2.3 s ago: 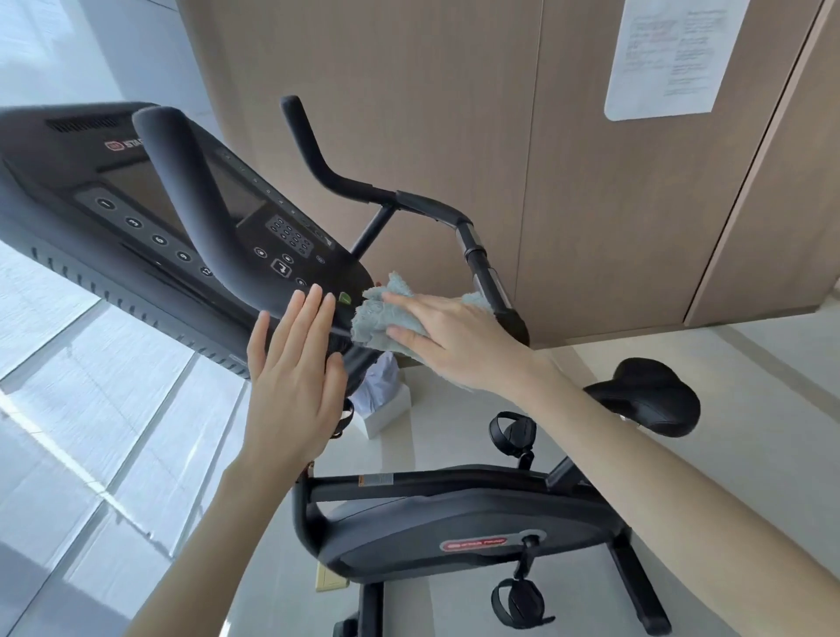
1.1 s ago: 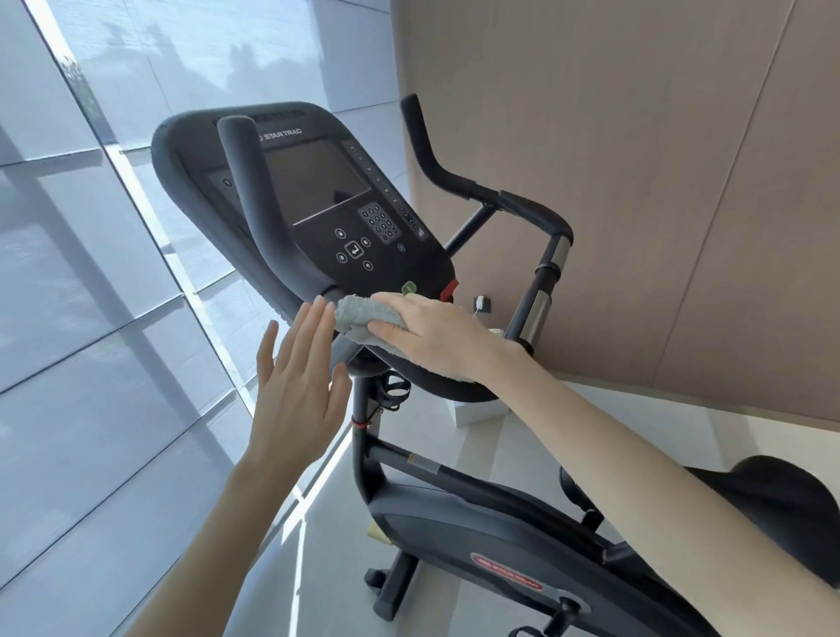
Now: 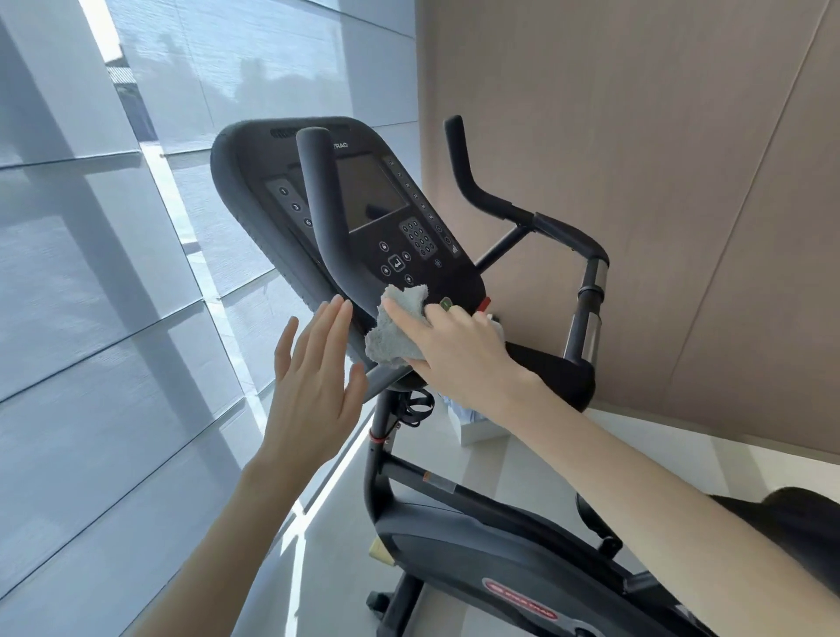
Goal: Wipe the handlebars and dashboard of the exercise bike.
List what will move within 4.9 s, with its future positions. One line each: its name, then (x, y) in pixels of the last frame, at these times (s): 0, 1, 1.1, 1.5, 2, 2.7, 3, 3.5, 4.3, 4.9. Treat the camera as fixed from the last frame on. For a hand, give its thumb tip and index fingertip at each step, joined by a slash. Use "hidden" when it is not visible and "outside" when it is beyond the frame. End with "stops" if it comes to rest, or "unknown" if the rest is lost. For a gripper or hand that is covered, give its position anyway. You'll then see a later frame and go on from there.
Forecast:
gray-green cleaning cloth: (396, 327) (511, 305) (455, 320) (562, 368) (439, 348) (568, 333) (446, 323) (575, 371) (485, 380) (524, 394)
left hand: (352, 356)/(346, 305) (420, 375)/(427, 326) (414, 376)/(418, 324) (413, 368)/(417, 318) (402, 356)/(396, 304) (416, 375)/(427, 325) (402, 368)/(406, 310) (421, 376)/(432, 330) (383, 368)/(401, 319) (408, 378)/(426, 331)
right hand: (403, 348)/(387, 290) (521, 314)/(504, 288) (464, 331)/(449, 307) (572, 380)/(555, 358) (446, 363)/(436, 324) (570, 344)/(558, 308) (453, 329)/(444, 328) (579, 380)/(571, 366) (458, 406)/(496, 372) (532, 413)/(512, 379)

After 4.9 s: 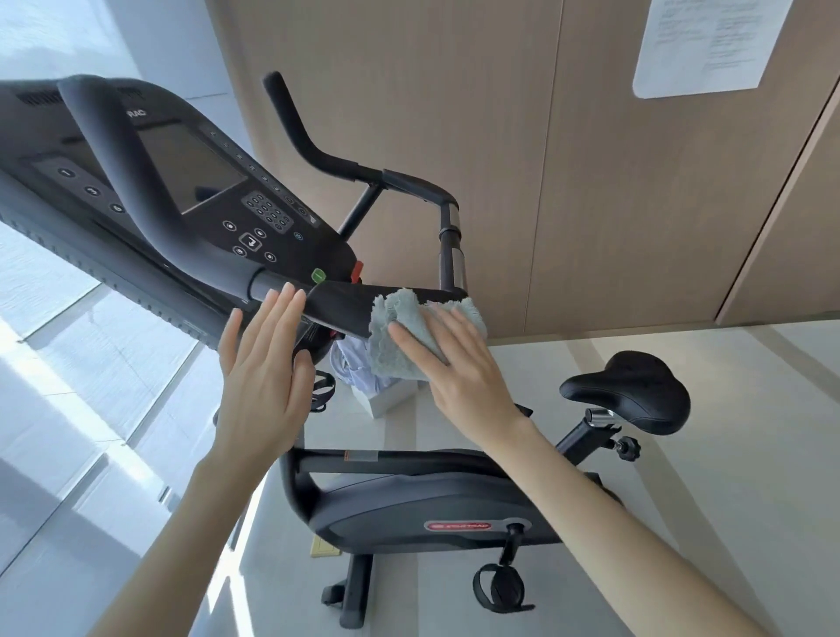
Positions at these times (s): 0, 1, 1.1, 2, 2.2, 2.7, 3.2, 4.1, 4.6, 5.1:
gray-green cleaning cloth: (413, 330) (440, 258) (440, 244) (428, 260) (458, 276) (435, 273) (445, 255) (465, 271) (465, 264) (435, 261)
left hand: (295, 346)/(301, 294) (456, 307)/(430, 286) (460, 307)/(433, 292) (443, 301)/(426, 303) (446, 301)/(426, 302) (460, 300)/(431, 301) (465, 302)/(432, 301) (463, 299)/(428, 297) (466, 298)/(432, 298) (469, 297)/(436, 297)
right hand: (424, 344)/(399, 318) (448, 265)/(437, 266) (444, 245)/(434, 251) (418, 246)/(447, 259) (402, 278)/(417, 297) (413, 254)/(418, 266) (455, 257)/(433, 270) (462, 279)/(458, 263) (461, 265)/(465, 255) (443, 261)/(423, 275)

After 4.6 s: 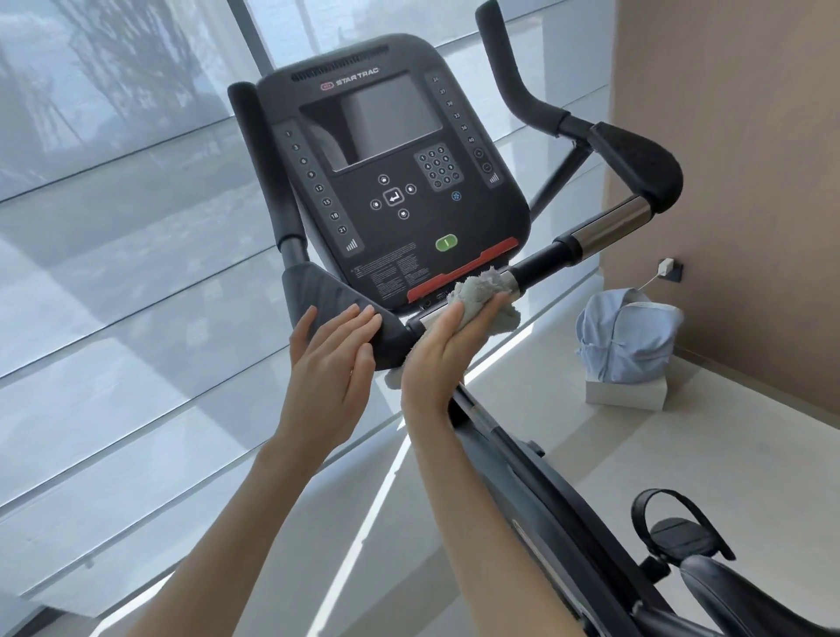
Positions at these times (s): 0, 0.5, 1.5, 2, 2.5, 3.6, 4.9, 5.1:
gray-green cleaning cloth: (482, 299) (441, 281) (493, 255) (512, 251) (487, 283) (461, 285) (695, 556) outside
left hand: (359, 339)/(376, 320) (357, 340)/(376, 321) (387, 328)/(392, 321) (389, 329)/(394, 318) (390, 333)/(393, 314) (380, 348)/(387, 313) (539, 476)/(579, 424) outside
right hand: (458, 300)/(506, 287) (430, 286)/(434, 290) (502, 241)/(522, 271) (506, 255)/(497, 271) (460, 290)/(476, 263) (409, 284)/(431, 314) (633, 560)/(687, 531) outside

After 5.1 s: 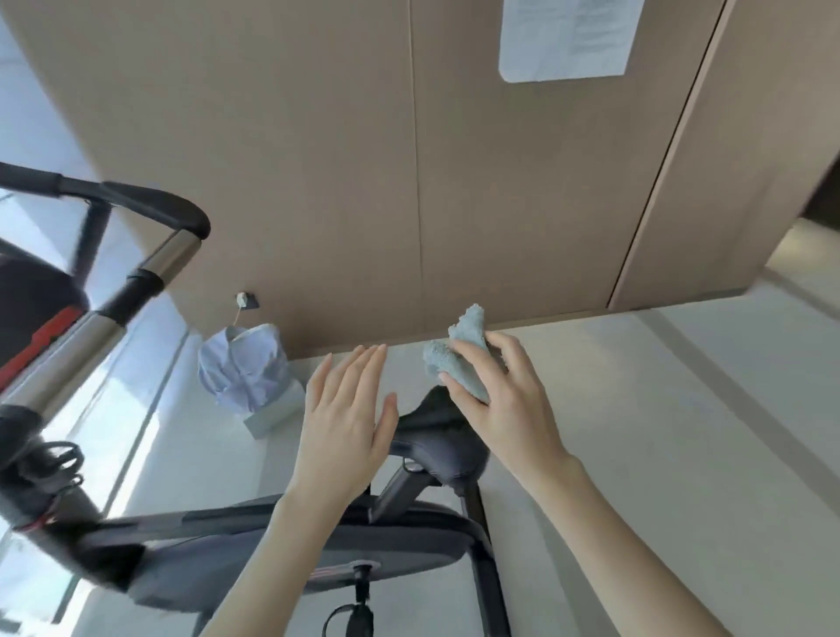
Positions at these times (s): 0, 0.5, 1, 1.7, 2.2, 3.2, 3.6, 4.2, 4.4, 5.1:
gray-green cleaning cloth: (458, 351) (710, 311) (673, 263) (475, 187) (348, 174) (80, 168) outside outside outside outside
left hand: (387, 388)/(379, 352) (637, 351)/(605, 327) (632, 299)/(602, 288) (471, 202)/(450, 198) (356, 192)/(337, 198) (108, 181)/(79, 181) (29, 150)/outside (36, 171)/(23, 176) (38, 170)/(24, 175) (46, 165)/(27, 173)
right hand: (449, 371)/(457, 345) (705, 327)/(708, 312) (667, 277)/(674, 264) (477, 195)/(475, 187) (352, 179)/(346, 174) (93, 170)/(78, 174) outside outside outside outside

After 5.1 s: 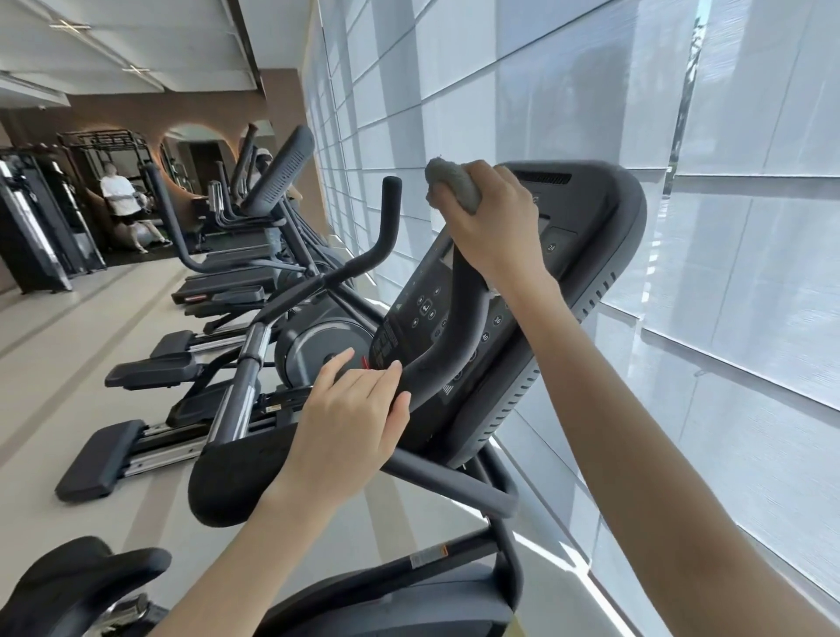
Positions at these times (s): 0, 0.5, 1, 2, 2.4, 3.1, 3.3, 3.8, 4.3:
gray-green cleaning cloth: (453, 184) (473, 288) (481, 239) (465, 225) (445, 204) (467, 294) (461, 193) (463, 308) (426, 351)
left hand: (397, 386)/(391, 366) (384, 393)/(382, 372) (382, 404)/(374, 381) (384, 404)/(373, 384) (384, 402)/(373, 384) (383, 403)/(374, 384) (382, 403)/(374, 385) (374, 410)/(368, 389) (364, 418)/(362, 402)
right hand: (440, 183)/(456, 191) (445, 312)/(493, 264) (426, 259)/(445, 263) (442, 265)/(453, 233) (441, 214)/(451, 213) (452, 304)/(492, 267) (459, 201)/(493, 165) (446, 323)/(491, 286) (390, 356)/(406, 359)

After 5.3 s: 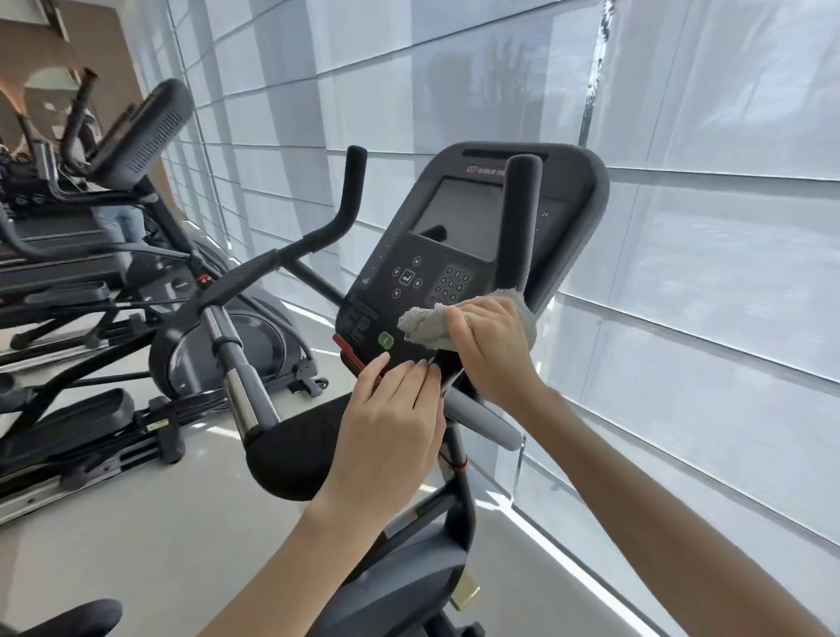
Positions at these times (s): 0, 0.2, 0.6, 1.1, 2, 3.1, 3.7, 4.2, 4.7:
gray-green cleaning cloth: (453, 322) (469, 279) (509, 249) (532, 228) (515, 248) (491, 225) (455, 309) (384, 366) (256, 459)
left hand: (436, 393)/(431, 374) (437, 389)/(432, 373) (441, 378)/(434, 369) (446, 376)/(436, 364) (442, 378)/(431, 361) (322, 463)/(336, 434) (317, 467)/(331, 444) (246, 454)/(274, 424) (215, 455)/(258, 423)
right hand: (454, 306)/(444, 337) (501, 251)/(501, 306) (483, 257)/(480, 267) (571, 215)/(527, 231) (499, 262)/(542, 222) (491, 224)/(478, 221) (440, 301)/(461, 340) (385, 354)/(369, 396) (251, 461)/(250, 487)

